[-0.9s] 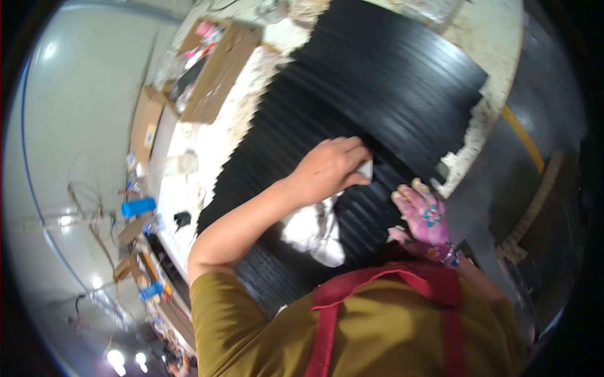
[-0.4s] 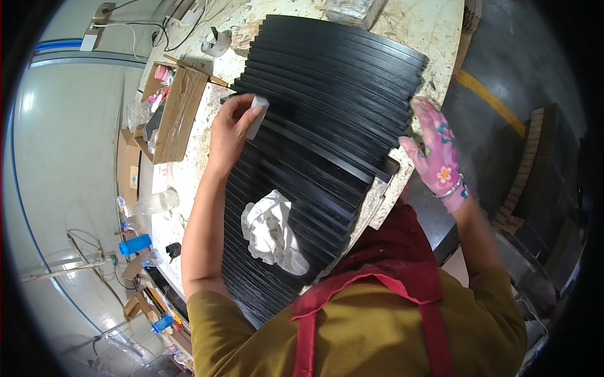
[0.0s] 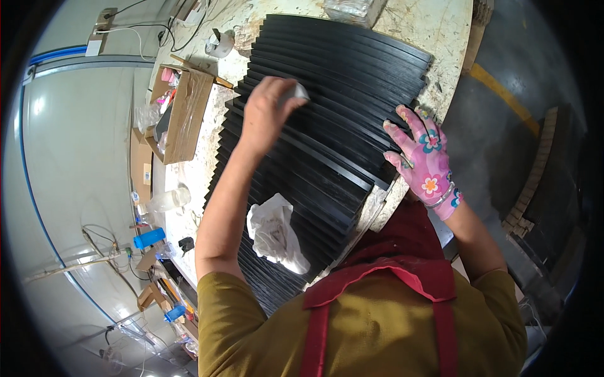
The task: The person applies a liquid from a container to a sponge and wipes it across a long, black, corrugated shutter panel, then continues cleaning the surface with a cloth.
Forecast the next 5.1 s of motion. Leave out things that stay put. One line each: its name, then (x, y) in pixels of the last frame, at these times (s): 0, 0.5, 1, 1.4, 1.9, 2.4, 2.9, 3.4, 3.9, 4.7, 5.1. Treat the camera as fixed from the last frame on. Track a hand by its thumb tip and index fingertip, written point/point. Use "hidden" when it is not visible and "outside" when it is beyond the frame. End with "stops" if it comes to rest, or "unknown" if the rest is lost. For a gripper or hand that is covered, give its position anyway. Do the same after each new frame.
small white sponge block: (298, 93) (294, 94) (302, 88) (285, 82) (413, 143) (253, 155) (306, 183) (228, 204) (217, 194) (231, 121) (284, 221)
left hand: (303, 100)/(293, 83) (301, 95)/(290, 84) (311, 88)/(297, 78) (293, 82)/(279, 74) (409, 150)/(403, 128) (256, 157)/(249, 145) (318, 185)/(306, 168) (239, 200)/(231, 186) (224, 182)/(219, 171) (248, 107)/(238, 101) (326, 202)/(315, 180)
right hand: (391, 155)/(387, 124) (391, 155)/(388, 122) (400, 154)/(409, 119) (396, 157)/(409, 133) (422, 146)/(417, 129) (380, 184)/(376, 147) (370, 210)/(352, 184) (369, 220)/(354, 183) (374, 212)/(348, 176) (365, 211)/(356, 157) (368, 203)/(361, 154)

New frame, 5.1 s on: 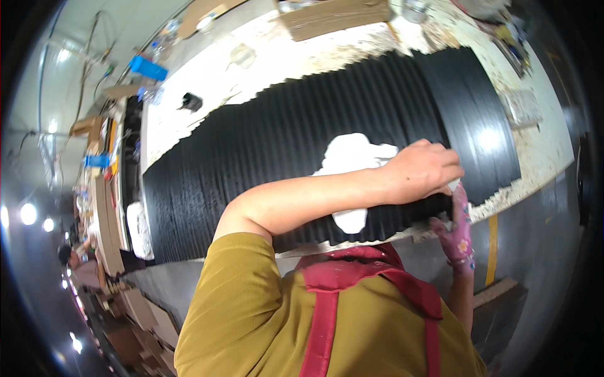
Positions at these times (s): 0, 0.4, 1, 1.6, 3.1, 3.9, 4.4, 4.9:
small white sponge block: (454, 183) (220, 81) (223, 90) stops
crumpled white cloth: (351, 165) (351, 165) (365, 174) (387, 45) (370, 60) (343, 98) (361, 97) (320, 88)
left hand: (445, 194)/(458, 175) (225, 84)/(218, 74) (364, 176)/(378, 160) (380, 36)/(372, 32) (364, 57)/(358, 42) (338, 119)/(342, 107) (341, 119)/(349, 102) (307, 105)/(309, 95)
right hand: (431, 219)/(456, 185) (444, 204)/(466, 181) (423, 207)/(462, 187) (416, 205)/(454, 183) (387, 218)/(427, 189) (362, 224)/(398, 189) stops

